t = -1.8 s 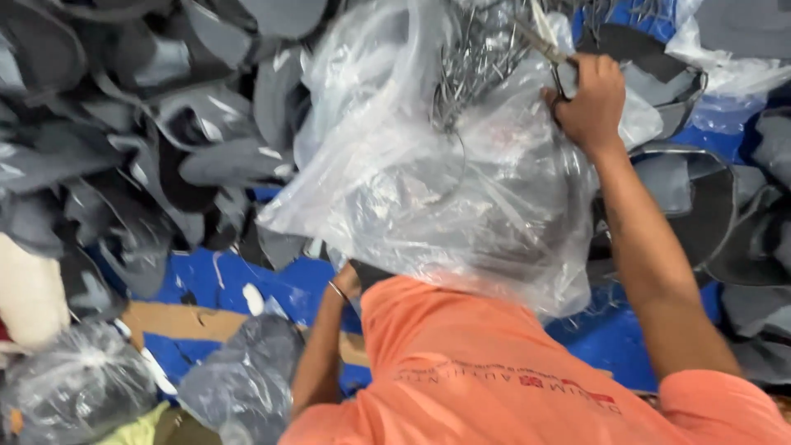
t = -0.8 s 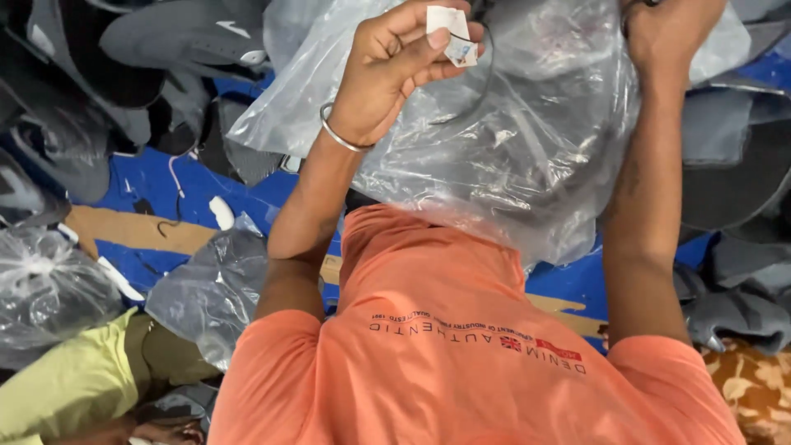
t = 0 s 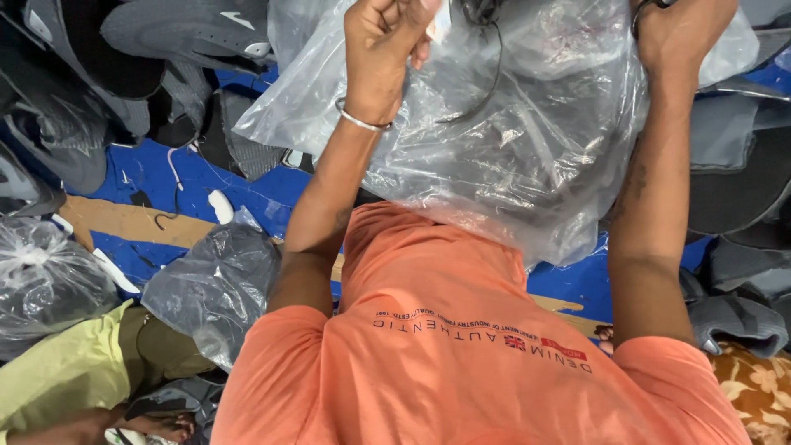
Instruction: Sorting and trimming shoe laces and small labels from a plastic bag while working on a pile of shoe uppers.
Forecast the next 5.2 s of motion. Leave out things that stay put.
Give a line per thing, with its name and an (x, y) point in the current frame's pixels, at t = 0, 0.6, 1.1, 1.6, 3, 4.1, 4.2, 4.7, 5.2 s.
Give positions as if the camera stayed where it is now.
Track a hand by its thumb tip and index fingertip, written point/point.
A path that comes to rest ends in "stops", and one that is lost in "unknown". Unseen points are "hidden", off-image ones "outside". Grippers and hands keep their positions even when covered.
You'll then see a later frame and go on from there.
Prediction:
metal scissors with black handles: (650, 5) (604, 26) (555, 48) (510, 34) outside outside outside outside (429, 68)
small white paper label: (440, 19) (431, 16) (492, 22) (480, 31) (532, 13) outside outside (520, 7) (313, 152)
large clear plastic bag: (470, 111) (468, 111) (491, 69) stops
left hand: (430, 1)/(429, 16) (415, 2)/(415, 2) (478, 17)/(471, 15) (242, 123)/(246, 141) (348, 163)/(351, 167) (394, 174)/(393, 172) (398, 182)/(398, 168) (393, 188)/(404, 168) (317, 165)/(309, 148)
right hand: (661, 14)/(668, 14) outside/(674, 5) (524, 23)/(528, 7) (491, 39)/(503, 17) (544, 22)/outside (538, 1)/outside (540, 0)/outside (525, 31)/outside (429, 129)/(431, 95)

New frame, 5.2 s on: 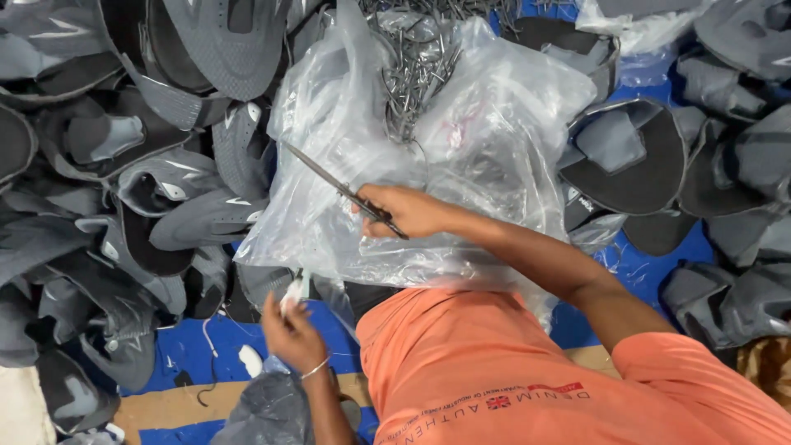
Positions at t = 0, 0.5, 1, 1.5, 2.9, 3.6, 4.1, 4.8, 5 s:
metal scissors with black handles: (349, 194) (347, 189) (360, 203) (313, 234) (263, 290) (260, 281) (289, 216) (304, 240) (300, 250)
large clear plastic bag: (414, 167) (414, 167) (414, 167) (414, 167) (414, 167) (364, 169) (378, 174) (381, 179) (385, 179)
left hand: (301, 304)/(290, 293) (344, 295)/(341, 299) (326, 269)/(320, 257) (302, 315)/(300, 303) (346, 278)/(340, 272) (348, 290)/(342, 275) (332, 276)/(333, 269) (330, 278)/(330, 269) (331, 283)/(335, 272)
right hand: (367, 232)/(359, 210) (362, 229)/(352, 212) (372, 234)/(367, 219) (338, 264)/(336, 236) (321, 281)/(297, 275) (309, 286)/(299, 261) (317, 238)/(320, 208) (335, 260)/(329, 232) (338, 265)/(332, 238)

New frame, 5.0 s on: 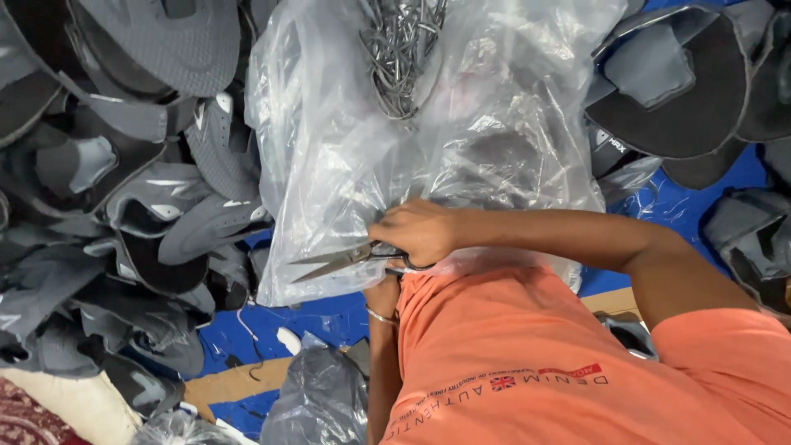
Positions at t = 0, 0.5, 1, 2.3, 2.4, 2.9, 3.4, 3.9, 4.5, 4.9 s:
metal scissors with black handles: (352, 256) (353, 253) (358, 190) (445, 60) (458, 59) (521, 34) (468, 6) (477, 14) (463, 19) (453, 28)
small green, white and red printed packet: hidden hidden (332, 281) (424, 116) (435, 119) (462, 86) (420, 16) (413, 18) (416, 30) (398, 26)
left hand: (388, 265)/(390, 253) (391, 286)/(392, 285) (337, 284)/(340, 270) (332, 247)/(314, 233) (304, 229)/(263, 201) outside (417, 12)/outside (395, 12)/outside (389, 13)/(383, 19) (394, 26)/outside
right hand: (392, 265)/(382, 238) (390, 264)/(378, 238) (368, 227)/(365, 198) (433, 113)/(437, 89) (442, 118)/(446, 93) (481, 85)/(490, 63) (434, 26)/outside (440, 4)/outside (452, 0)/(446, 8) (419, 25)/outside

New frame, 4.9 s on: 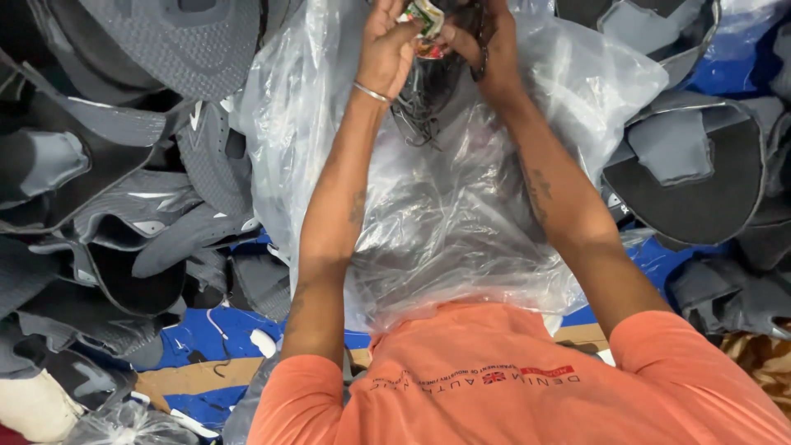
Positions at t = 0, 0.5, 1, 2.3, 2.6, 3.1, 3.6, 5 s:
metal scissors with black handles: (480, 35) (479, 18) (465, 20) (470, 18) (470, 19) (467, 23) (426, 24) (477, 30)
small green, white and red printed packet: (425, 25) (434, 20) (418, 18) (431, 42) (432, 36) (413, 32) outside (420, 9)
left hand: (420, 24)/outside (430, 21)/outside (421, 17)/(411, 10) (398, 26)/(377, 38) (410, 38)/(397, 30) (406, 30)/(400, 25) outside (402, 10)/outside
right hand: (447, 27)/(460, 3) (452, 19)/outside (435, 31)/outside (440, 23)/outside (443, 14)/outside (439, 19)/(448, 5) (427, 72)/(445, 15) (442, 23)/(446, 11)

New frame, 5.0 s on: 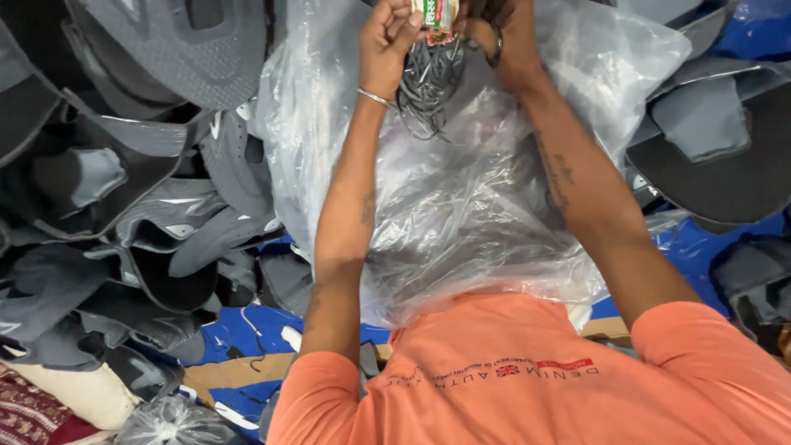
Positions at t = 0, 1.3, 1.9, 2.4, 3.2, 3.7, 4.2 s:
metal scissors with black handles: (492, 31) (491, 33) (474, 30) (473, 34) (475, 25) (477, 33) (481, 35)
small green, white and red printed packet: (434, 15) (445, 27) (441, 33) (436, 34) (400, 26) (400, 28) (412, 26)
left hand: (417, 17)/(418, 6) (436, 33)/(427, 22) (440, 43)/(435, 33) (436, 47)/(439, 23) (403, 23)/(398, 19) (404, 20)/(400, 24) (410, 32)/(400, 12)

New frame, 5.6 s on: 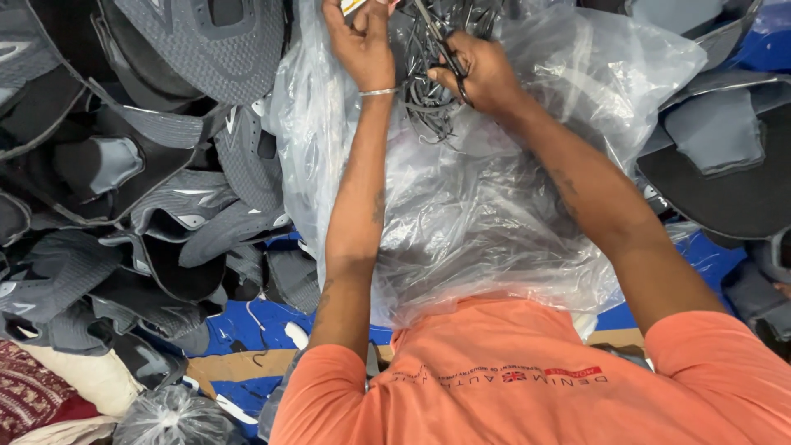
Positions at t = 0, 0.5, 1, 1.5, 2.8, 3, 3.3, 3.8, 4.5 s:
metal scissors with black handles: (441, 44) hidden hidden hidden hidden hidden hidden outside outside
small green, white and red printed packet: (358, 6) (404, 12) (402, 18) (417, 23) (406, 24) (404, 24) (405, 4) (421, 14) (440, 22)
left hand: (379, 0)/outside (420, 20)/outside (423, 26)/(405, 6) (427, 32)/(415, 16) (423, 39)/(404, 4) (422, 36)/(401, 7) (437, 30)/(405, 5) (440, 48)/(423, 11) (452, 63)/(442, 19)
right hand: (432, 74)/(449, 62) (454, 37)/(459, 11) (457, 37)/(458, 29) (450, 31)/(451, 30) (445, 36)/(446, 34) (443, 43)/(442, 37) (456, 47)/(449, 38) (461, 64)/(458, 40) (462, 74)/(464, 46)

